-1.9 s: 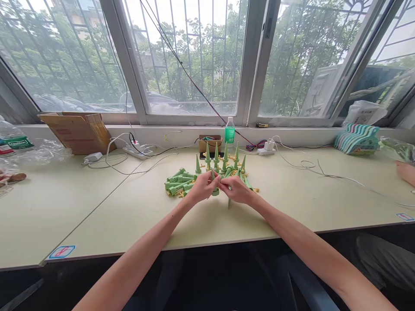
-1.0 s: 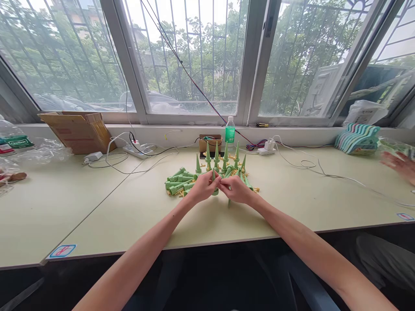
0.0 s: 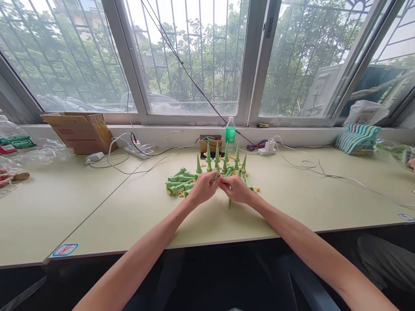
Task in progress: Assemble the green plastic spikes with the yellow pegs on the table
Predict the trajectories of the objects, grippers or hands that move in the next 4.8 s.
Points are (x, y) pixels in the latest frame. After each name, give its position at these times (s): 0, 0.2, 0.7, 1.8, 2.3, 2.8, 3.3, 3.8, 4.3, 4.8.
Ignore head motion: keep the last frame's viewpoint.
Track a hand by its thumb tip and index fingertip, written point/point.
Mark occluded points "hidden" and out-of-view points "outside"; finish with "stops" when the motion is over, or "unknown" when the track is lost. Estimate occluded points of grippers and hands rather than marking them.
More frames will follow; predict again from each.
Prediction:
green plastic spike: (216, 178) (216, 177) (215, 175) (213, 174) (213, 178) (213, 180) (208, 173) (210, 174) (212, 177) (213, 179)
small yellow peg: hidden hidden hidden hidden (219, 185) (216, 186) (226, 170) (230, 167) stops
left hand: (220, 178)/(220, 183) (220, 177)/(220, 181) (221, 175)/(219, 181) (213, 166)/(215, 169) (219, 170)/(219, 175) (218, 170)/(218, 177) (221, 173)/(213, 168) (224, 181)/(216, 170) (224, 183)/(218, 173) (223, 184)/(220, 172)
right hand: (220, 184)/(222, 191) (220, 182)/(222, 189) (221, 179)/(225, 186) (220, 178)/(222, 183) (217, 186)/(223, 190) (217, 187)/(219, 192) (227, 171)/(227, 174) (231, 167)/(230, 171) stops

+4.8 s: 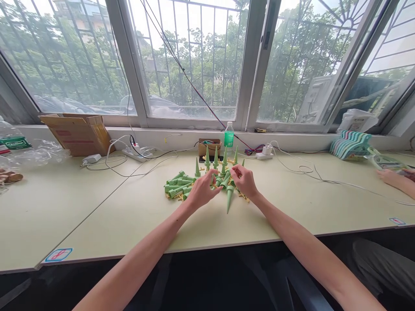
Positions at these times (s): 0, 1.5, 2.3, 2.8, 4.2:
green plastic spike: (212, 182) (216, 175) (222, 181) (221, 179) (222, 183)
small yellow peg: (231, 171) (222, 177) hidden hidden hidden
left hand: (222, 188)/(219, 176) (220, 181)/(218, 183) (224, 186)/(227, 184) (227, 187)/(219, 192) (224, 188)/(223, 189)
right hand: (231, 170)/(231, 174) (224, 177)/(230, 184) stops

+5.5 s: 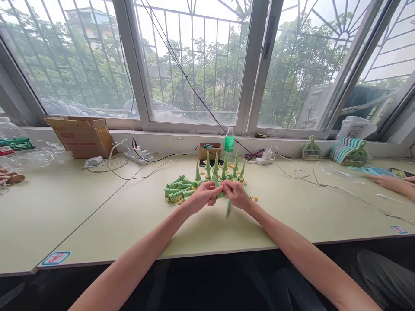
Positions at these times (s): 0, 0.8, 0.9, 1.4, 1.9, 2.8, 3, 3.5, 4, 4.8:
left hand: (224, 189)/(220, 192) (225, 192)/(219, 195) (224, 193)/(219, 195) (227, 193)/(223, 194) (223, 186)/(218, 192) (222, 181)/(219, 193) (222, 182)/(219, 194) (222, 183)/(221, 194) (223, 185)/(223, 196) (219, 182)/(215, 187)
right hand: (222, 185)/(229, 193) (223, 183)/(230, 192) (224, 183)/(230, 192) (222, 184)/(231, 192) (222, 184)/(229, 193) (216, 191)/(227, 195) (216, 191)/(227, 196) (215, 192)/(227, 196) (215, 193)/(226, 197) (239, 169)/(240, 179)

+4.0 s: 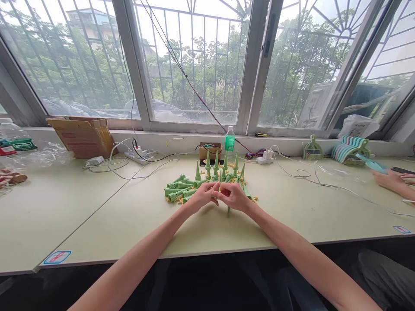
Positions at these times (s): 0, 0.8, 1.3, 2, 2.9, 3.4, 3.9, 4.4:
left hand: (223, 184)/(224, 195) (219, 182)/(215, 186) (220, 187)/(217, 190) (216, 177)/(214, 183) (223, 189)/(217, 198) stops
right hand: (215, 193)/(226, 197) (239, 169)/(240, 179) (236, 174)/(238, 181) (232, 185)/(230, 184) (231, 187)/(229, 187) stops

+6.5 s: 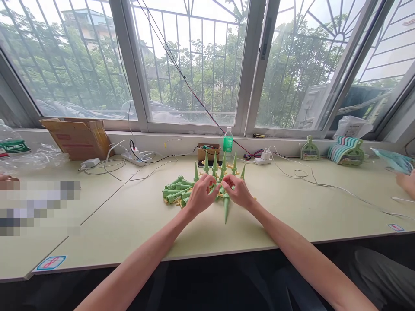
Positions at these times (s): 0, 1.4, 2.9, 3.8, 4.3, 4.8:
left hand: (219, 185)/(215, 186) (220, 190)/(221, 192) (220, 191)/(221, 194) (220, 191)/(220, 196) stops

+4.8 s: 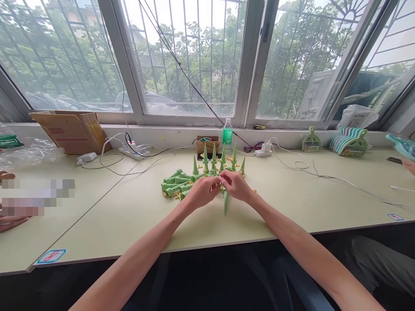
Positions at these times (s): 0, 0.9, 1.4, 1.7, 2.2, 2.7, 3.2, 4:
left hand: (218, 186)/(218, 190) (218, 184)/(218, 189) (216, 182)/(219, 185) (216, 181)/(217, 185) (217, 181)/(218, 184) (217, 182)/(219, 185) (223, 186)/(218, 194) (225, 192)/(220, 197)
right hand: (220, 179)/(221, 183) (221, 178)/(222, 183) (221, 179)/(220, 181) (220, 179)/(220, 181) (221, 178)/(222, 183) (224, 175)/(224, 181) (230, 171)/(232, 175) (234, 177)/(232, 179)

